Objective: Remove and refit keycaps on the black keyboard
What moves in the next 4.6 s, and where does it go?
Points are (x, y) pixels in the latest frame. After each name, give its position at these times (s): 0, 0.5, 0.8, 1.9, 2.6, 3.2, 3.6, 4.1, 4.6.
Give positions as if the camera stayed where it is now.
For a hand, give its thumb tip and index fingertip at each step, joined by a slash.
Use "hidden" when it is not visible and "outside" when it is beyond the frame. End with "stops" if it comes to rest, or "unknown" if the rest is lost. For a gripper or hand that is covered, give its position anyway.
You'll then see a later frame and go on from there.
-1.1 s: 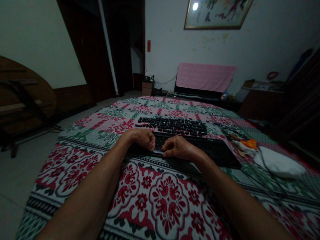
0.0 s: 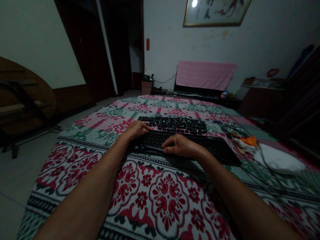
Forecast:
black spacebar keycap: (156, 149) (157, 148) (157, 149) (157, 150) (156, 150) (156, 151) (157, 150) (159, 144) (159, 140)
right hand: (165, 152)/(162, 150) (166, 150)/(163, 149) (166, 152)/(162, 150) (165, 153)/(162, 150) (165, 153)/(160, 149) (165, 153)/(160, 150) (165, 153)/(161, 152) (166, 149)/(162, 149) (167, 147)/(162, 143)

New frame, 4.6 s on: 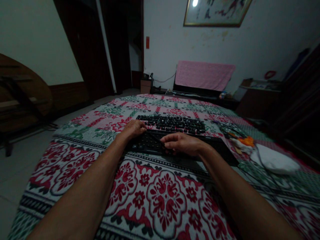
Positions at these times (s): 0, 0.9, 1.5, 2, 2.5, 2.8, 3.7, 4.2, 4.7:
black spacebar keycap: (158, 139) (162, 136) (163, 139) (162, 137) (156, 145) (153, 146) (152, 149) (154, 150) (157, 149)
left hand: (145, 130)/(147, 129) (154, 125)/(155, 126) (157, 131)/(157, 130) (151, 126)/(151, 126) (149, 128)/(151, 127) (149, 128)/(151, 128) (148, 131)/(150, 130) (153, 145)/(155, 143) (152, 149)/(156, 147)
right hand: (166, 147)/(161, 143) (169, 142)/(164, 138) (168, 141)/(163, 139) (167, 141)/(164, 140) (162, 148)/(159, 146) (162, 149)/(159, 147) (162, 150)/(158, 148) (162, 151)/(159, 148) (167, 150)/(161, 147)

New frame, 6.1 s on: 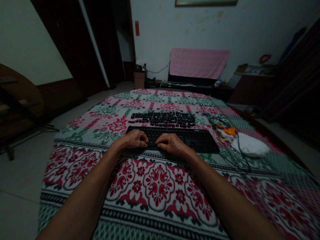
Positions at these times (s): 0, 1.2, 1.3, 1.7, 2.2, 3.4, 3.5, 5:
small black keycap: hidden hidden hidden hidden hidden hidden (151, 125) (163, 132)
left hand: (146, 146)/(147, 143) (146, 145)/(147, 144) (146, 145)/(147, 144) (146, 145)/(147, 144) (146, 124)/(149, 123) (150, 125)/(151, 125) (151, 125)/(151, 125) (162, 134)/(163, 132)
right hand: (159, 145)/(155, 145) (159, 145)/(155, 146) (159, 145)/(155, 146) (160, 145)/(156, 146) (161, 145)/(157, 146) (172, 135)/(169, 135) (172, 135)/(169, 135) (165, 138)/(162, 133)

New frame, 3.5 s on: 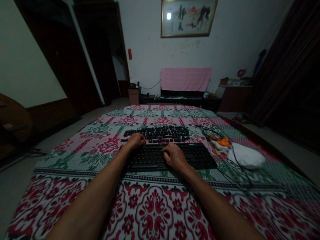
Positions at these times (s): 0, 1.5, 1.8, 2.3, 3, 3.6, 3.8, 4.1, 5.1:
small black keycap: (145, 142) (156, 151) (156, 150) (158, 153) (161, 162) (161, 165) stops
left hand: (144, 143)/(145, 142) (155, 153)/(156, 150) (156, 154)/(158, 151) (157, 156)/(159, 155) (156, 160)/(158, 160) (159, 164)/(159, 164) stops
right hand: (166, 153)/(163, 152) (159, 157)/(155, 151) (159, 157)/(155, 153) (161, 158)/(157, 156) (166, 166)/(163, 163) (164, 167)/(162, 165) (164, 168)/(162, 164) (164, 165)/(161, 165) (165, 160)/(162, 162)

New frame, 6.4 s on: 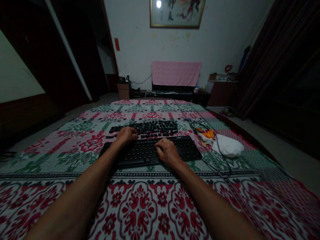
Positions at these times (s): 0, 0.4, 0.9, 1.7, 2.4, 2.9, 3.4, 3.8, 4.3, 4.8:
small black keycap: (136, 138) (146, 146) (149, 149) (153, 154) (153, 159) stops
left hand: (137, 136)/(137, 133) (146, 149)/(146, 146) (148, 151)/(150, 150) (149, 156)/(151, 155) (150, 157)/(152, 158) (150, 157)/(151, 159) (151, 157)/(152, 159) (151, 157)/(151, 158) (151, 157)/(152, 158) (150, 160)/(152, 159)
right hand: (158, 147)/(155, 147) (156, 148)/(152, 145) (153, 151)/(150, 149) (156, 155)/(154, 153) (158, 160)/(156, 158) stops

